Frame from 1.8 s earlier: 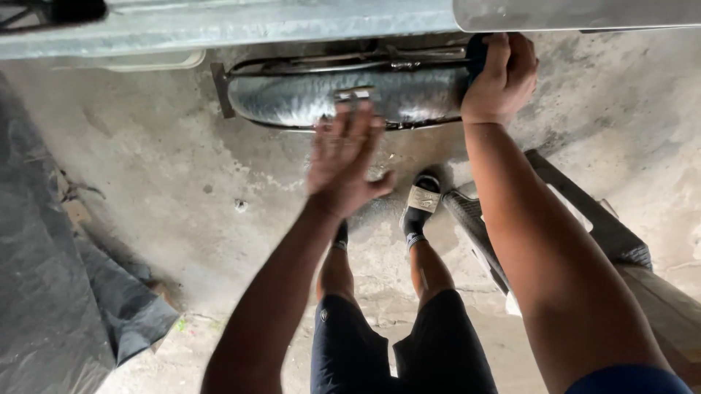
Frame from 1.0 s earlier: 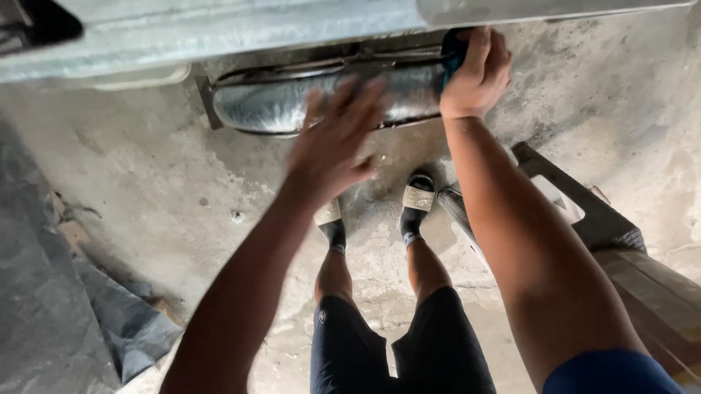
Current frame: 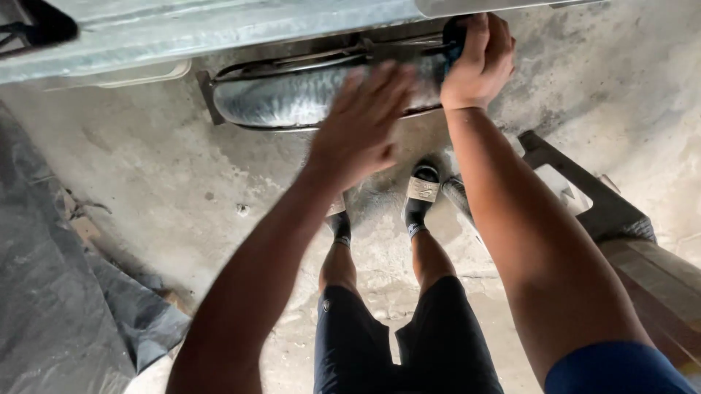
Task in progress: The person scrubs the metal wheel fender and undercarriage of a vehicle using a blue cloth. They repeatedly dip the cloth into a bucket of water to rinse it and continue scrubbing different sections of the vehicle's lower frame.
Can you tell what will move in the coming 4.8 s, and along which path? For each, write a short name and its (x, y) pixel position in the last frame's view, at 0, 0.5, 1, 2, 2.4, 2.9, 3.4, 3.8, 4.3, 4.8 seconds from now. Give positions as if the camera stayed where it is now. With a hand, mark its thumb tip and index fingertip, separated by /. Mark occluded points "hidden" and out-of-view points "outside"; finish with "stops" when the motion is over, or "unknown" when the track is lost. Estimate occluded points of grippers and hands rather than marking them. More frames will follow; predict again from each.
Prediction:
blue cloth: (452, 42) (454, 49) (462, 52) (473, 64) (464, 58) (468, 57) (472, 57) (462, 49) (311, 100) (413, 81)
dark gray sandpaper piece: (392, 59) (393, 81) (427, 76) (414, 63) (401, 51) (410, 52) (450, 76) (257, 93) (227, 114) (254, 122)
left hand: (393, 158)/(410, 92) (391, 166)/(409, 105) (403, 153)/(429, 98) (415, 160)/(431, 85) (409, 151)/(418, 78) (406, 151)/(418, 80) (425, 158)/(452, 105) (312, 143)/(272, 103) (254, 142)/(243, 116) (328, 145)/(269, 114)
right hand: (481, 23)/(466, 24) (485, 25)/(470, 25) (497, 25)/(479, 25) (496, 33)/(487, 20) (489, 34)/(483, 17) (493, 28)/(485, 19) (499, 26)/(490, 15) (486, 33)/(478, 25) (319, 125)/(293, 100) (418, 65)/(420, 57)

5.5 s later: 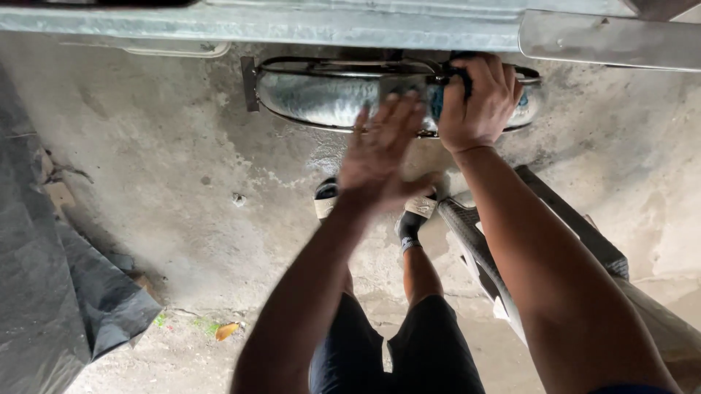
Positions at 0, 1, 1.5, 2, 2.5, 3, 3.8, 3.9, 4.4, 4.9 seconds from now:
blue cloth: (449, 88) (450, 79) (455, 82) (449, 75) (445, 73) (452, 76) (450, 73) (451, 77) stops
dark gray sandpaper piece: (402, 91) (301, 80) (286, 82) (314, 76) (363, 68) (412, 91) (373, 104) (387, 108) (371, 74) (291, 73)
left hand: (427, 163)/(395, 95) (370, 133)/(331, 85) (354, 128)/(303, 80) (386, 132)/(338, 75) (425, 148)/(377, 77) (446, 176)/(415, 90) (432, 169)/(376, 111) (443, 173)/(395, 111) (407, 144)/(381, 79) (337, 106)/(319, 81)

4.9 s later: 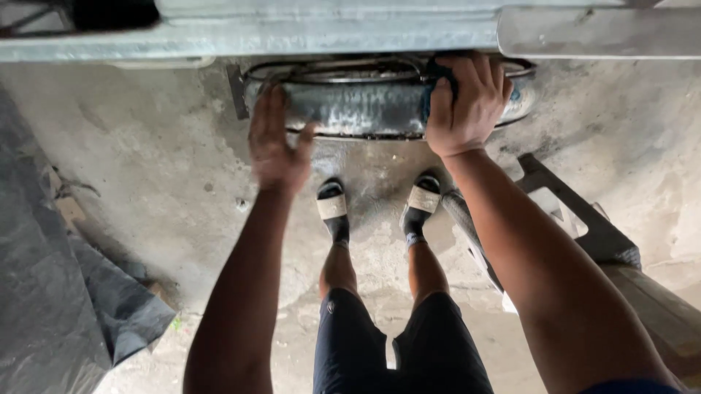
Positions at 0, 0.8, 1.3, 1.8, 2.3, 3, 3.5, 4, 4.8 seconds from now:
blue cloth: (435, 85) (426, 101) (458, 301) outside outside outside outside (661, 335) outside
dark gray sandpaper piece: (274, 88) (275, 207) (351, 281) outside outside outside outside (643, 334) outside
left hand: (321, 117)/(302, 93) (263, 213)/(265, 204) (338, 290)/(345, 268) outside outside outside/(656, 362) (686, 380)/(662, 332) (657, 367)/(630, 323) outside
right hand: (443, 80)/(442, 62) (406, 135)/(411, 90) (473, 313)/(468, 275) outside outside (620, 300)/(619, 288) outside (648, 350)/(651, 335) outside

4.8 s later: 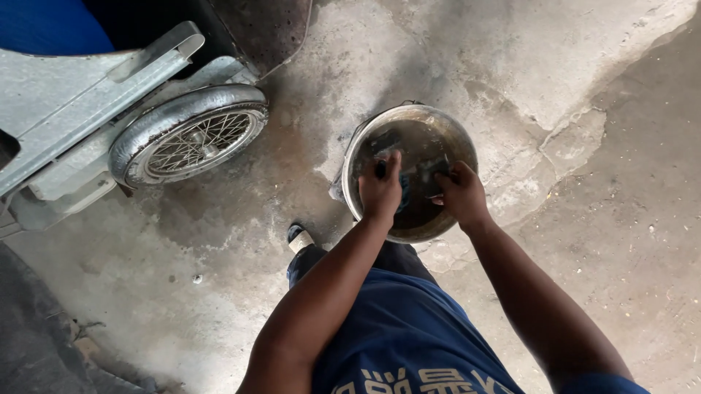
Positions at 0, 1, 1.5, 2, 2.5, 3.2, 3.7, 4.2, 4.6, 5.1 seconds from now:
blue cloth: (394, 184) (350, 153) (176, 161) (213, 145) (260, 154) (255, 173) (252, 187) (250, 182) stops
dark gray sandpaper piece: (438, 175) (378, 168) (296, 173) (268, 186) (287, 174) (283, 157) hidden hidden hidden hidden
left hand: (404, 154)/(398, 164) (367, 149)/(338, 137) (188, 159)/(179, 153) (222, 166)/(225, 142) (260, 166)/(266, 150) (245, 199)/(242, 198) (248, 198)/(248, 185) (248, 194)/(249, 179) stops
right hand: (434, 176)/(435, 174) (381, 184)/(374, 169) (303, 181)/(302, 171) (269, 194)/(272, 182) (284, 182)/(287, 174) (281, 158)/(280, 161) (278, 169)/(280, 169) (275, 172)/(276, 175) (285, 169)/(285, 166) (280, 170)/(279, 167)

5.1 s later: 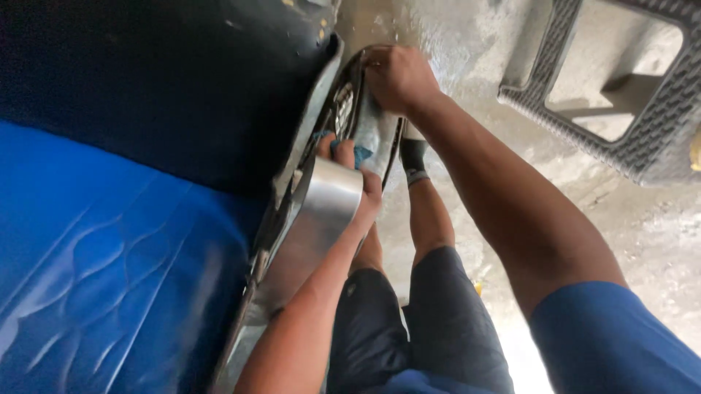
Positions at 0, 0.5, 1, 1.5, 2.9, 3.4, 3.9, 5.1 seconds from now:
blue cloth: (353, 151) (350, 140) (349, 156) (351, 159) (357, 148) (360, 140) stops
dark gray sandpaper piece: hidden hidden hidden (386, 122) (389, 96) (391, 105) (394, 92) (388, 109)
left hand: (360, 169)/(349, 144) (355, 166)/(346, 141) (363, 171)/(346, 142) (364, 168)/(350, 142) (362, 161)/(350, 133) (361, 151)/(350, 124) (365, 154)/(352, 125) (363, 145)/(351, 116)
right hand: (375, 76)/(366, 68) (371, 77)/(365, 63) (375, 107)/(377, 73) (388, 141)/(395, 108) (392, 115)/(393, 88) (397, 122)/(396, 90) (400, 116)/(401, 83) (390, 143)/(394, 105)

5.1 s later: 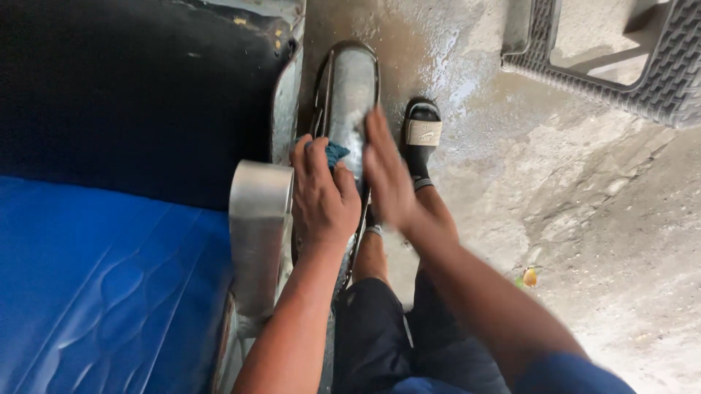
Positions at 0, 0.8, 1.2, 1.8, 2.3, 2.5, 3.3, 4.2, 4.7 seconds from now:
blue cloth: (333, 153) (331, 154) (330, 157) (326, 157) (316, 163) (335, 188) (359, 126) (347, 270) (343, 189)
dark gray sandpaper piece: (366, 123) (356, 174) (361, 117) (349, 168) (343, 167) (394, 164) (481, 195) (424, 170) (388, 155)
left hand: (339, 161)/(323, 134) (334, 164)/(322, 140) (333, 164)/(321, 140) (329, 166)/(315, 140) (329, 173)/(313, 146) (354, 214)/(347, 172) (377, 167)/(380, 141) (365, 282)/(361, 258) (350, 208)/(336, 177)
right hand: (371, 155)/(374, 118) (358, 201)/(367, 152) (372, 137)/(371, 103) (357, 195)/(360, 149) (356, 176)/(359, 145) (400, 166)/(393, 145) (491, 198)/(481, 179) (405, 197)/(407, 168) (377, 187)/(396, 152)

